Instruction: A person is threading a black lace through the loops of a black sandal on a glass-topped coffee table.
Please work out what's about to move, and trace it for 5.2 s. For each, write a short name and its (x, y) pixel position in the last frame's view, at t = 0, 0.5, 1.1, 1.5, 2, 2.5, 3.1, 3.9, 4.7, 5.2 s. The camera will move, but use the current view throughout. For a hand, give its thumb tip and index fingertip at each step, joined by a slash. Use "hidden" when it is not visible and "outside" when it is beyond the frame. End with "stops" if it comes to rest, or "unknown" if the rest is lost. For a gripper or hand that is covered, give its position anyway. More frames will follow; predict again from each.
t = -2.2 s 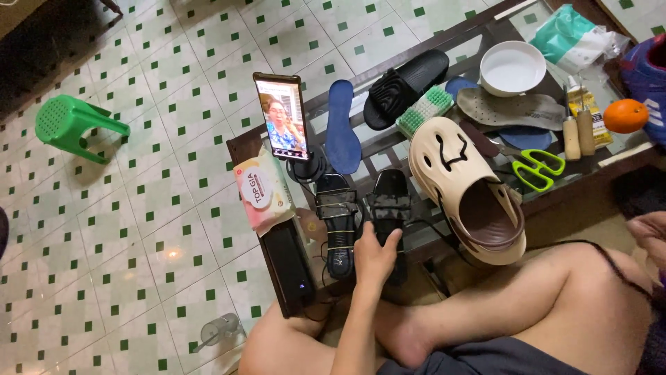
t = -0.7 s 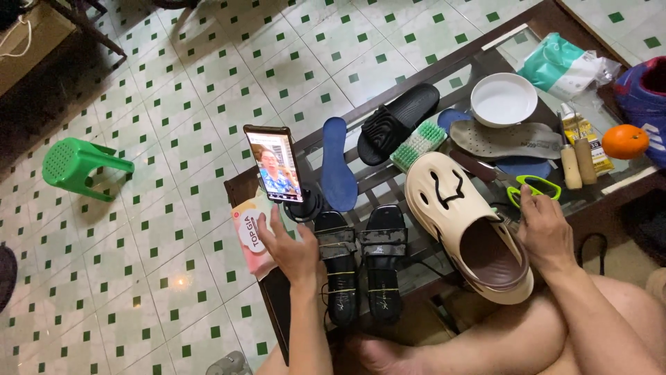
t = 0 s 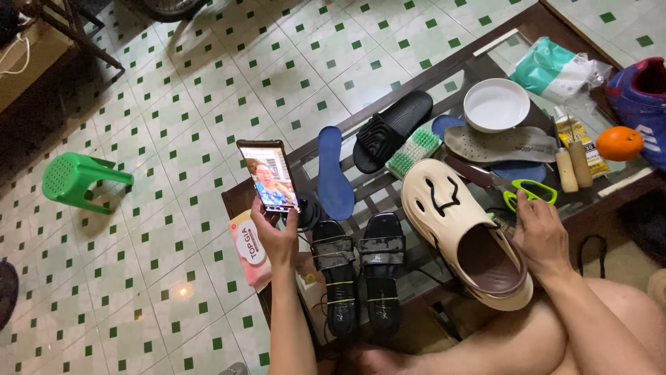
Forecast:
left hand: (293, 209)/(259, 197) (287, 215)/(260, 199) (271, 214)/(264, 201) (295, 212)/(262, 199) (290, 218)/(259, 202) (285, 219)/(265, 204) (282, 216)/(266, 204) (271, 209)/(260, 199) (278, 195)/(249, 190) (279, 197)/(252, 187)
right hand: (523, 215)/(520, 190) (520, 215)/(517, 189) (520, 216)/(515, 192) (519, 215)/(515, 192) (517, 216)/(514, 192) (517, 217)/(512, 195) stops

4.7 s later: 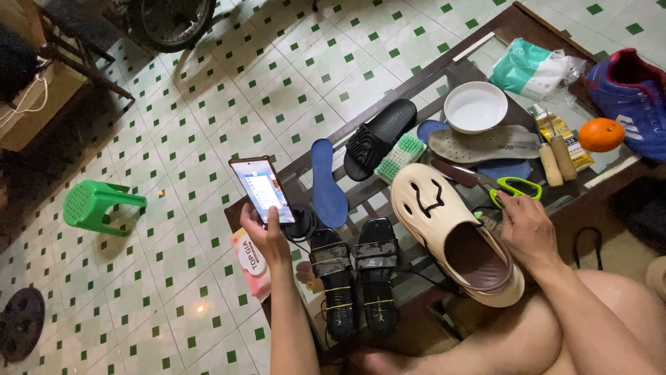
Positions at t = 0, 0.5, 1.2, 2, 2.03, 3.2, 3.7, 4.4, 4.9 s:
left hand: (273, 208)/(247, 205) (273, 210)/(249, 203) (278, 199)/(249, 199) (255, 201)/(254, 201) stops
right hand: (507, 213)/(499, 193) (507, 214)/(499, 195) (503, 216)/(496, 201) (500, 219)/(494, 203) (500, 219)/(494, 202) (499, 218)/(493, 202) (504, 219)/(493, 199) (556, 218)/(549, 202) (410, 282)/(402, 262)

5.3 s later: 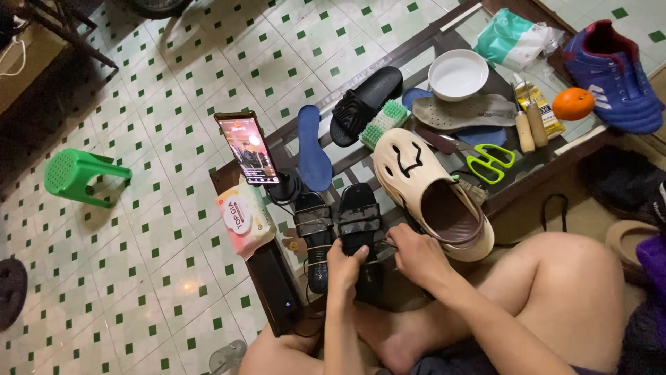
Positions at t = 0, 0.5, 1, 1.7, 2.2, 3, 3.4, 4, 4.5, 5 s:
black sandal with patterned straps: (360, 237) (363, 272) (357, 270) (362, 290) (363, 294) (344, 293) (340, 287) (341, 291) stops
thin metal threading tool: (389, 245) (388, 271) (385, 308) hidden hidden (383, 308) (378, 320) (361, 335) (376, 341) (382, 342)
left hand: (365, 246)/(348, 237) (366, 287)/(350, 270) (375, 294)/(353, 275) (386, 313)/(375, 307) (378, 316)/(376, 308) (359, 307)/(358, 302) (362, 309)/(355, 297) (377, 313)/(357, 299) (377, 325)/(361, 300) (367, 325)/(359, 305)
right hand: (397, 245)/(393, 239) (395, 299)/(395, 297) (379, 343)/(384, 317) (381, 303)/(393, 319) (382, 303)/(390, 317) (378, 313)/(382, 313) (383, 312)/(401, 328) (379, 309)/(367, 301) (375, 314)/(373, 310) (389, 342)/(381, 322)

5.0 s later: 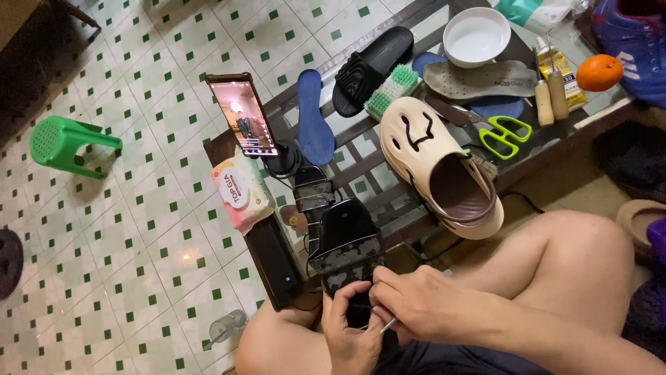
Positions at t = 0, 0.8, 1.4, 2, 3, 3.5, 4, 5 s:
black sandal with patterned straps: (351, 274) (358, 281) (350, 278) (357, 278) (374, 287) (370, 284) (367, 281) (373, 283)
black lace: hidden hidden (387, 307) (389, 316) (400, 317) (399, 317) hidden hidden
thin metal threading tool: (389, 324) (397, 328) (420, 298) (418, 308) hidden hidden hidden (423, 319)
left hand: (373, 306)/(366, 286) (375, 311)/(376, 298) (365, 291)/(358, 292) (369, 294)/(365, 297) (388, 306)/(386, 312) (369, 313)/(377, 308) (376, 307)/(377, 305) (389, 307)/(388, 310)
right hand: (396, 324)/(389, 305) (397, 328)/(398, 311) (394, 293)/(387, 290) (385, 306)/(372, 294) (402, 302)/(400, 292) (399, 303)/(373, 287) (398, 312)/(398, 313) (397, 314)/(398, 314)

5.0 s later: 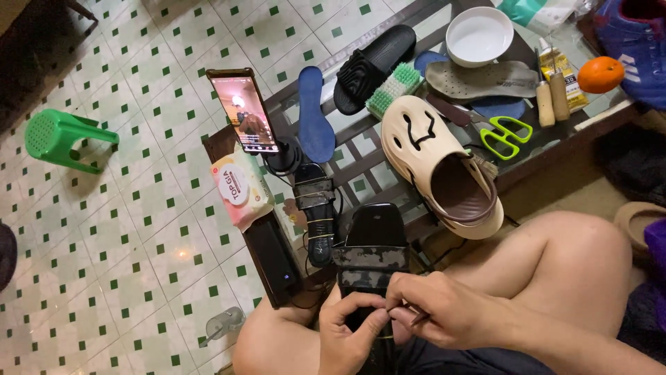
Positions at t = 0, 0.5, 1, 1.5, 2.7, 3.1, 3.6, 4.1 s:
black sandal with patterned straps: (371, 281) (380, 285) (365, 280) (362, 278) (343, 272) (335, 277) (323, 278) (329, 268)
black lace: hidden (407, 318) (396, 302) (392, 301) (402, 303) (417, 305) (418, 320) (442, 313)
thin metal threading tool: (420, 318) (415, 317) (414, 293) hidden hidden hidden hidden hidden
left hand: (387, 305)/(386, 308) (395, 310)/(400, 308) (376, 297)/(380, 296) (358, 294)/(369, 287) (339, 289)/(345, 278) (333, 293)/(339, 280) (321, 293)/(325, 281) (327, 284)/(331, 269)
right hand: (395, 312)/(396, 312) (411, 312)/(425, 304) (403, 307)/(431, 301) (403, 299)/(420, 301) (432, 327)/(459, 308) (465, 334)/(493, 306) (516, 362)/(512, 330) (598, 371)/(523, 369)

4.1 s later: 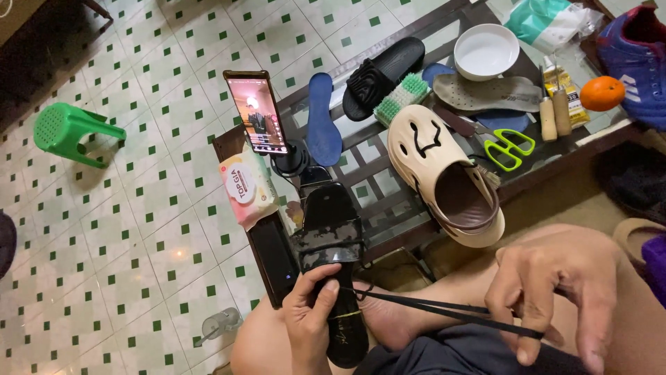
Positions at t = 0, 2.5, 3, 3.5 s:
black sandal with patterned straps: (335, 267) (360, 235) (359, 199) (356, 200)
black lace: (447, 309) hidden (430, 224) hidden
left hand: (332, 282)/(337, 268) (359, 242)/(365, 231) (362, 207)/(367, 198) (334, 229)/(326, 209)

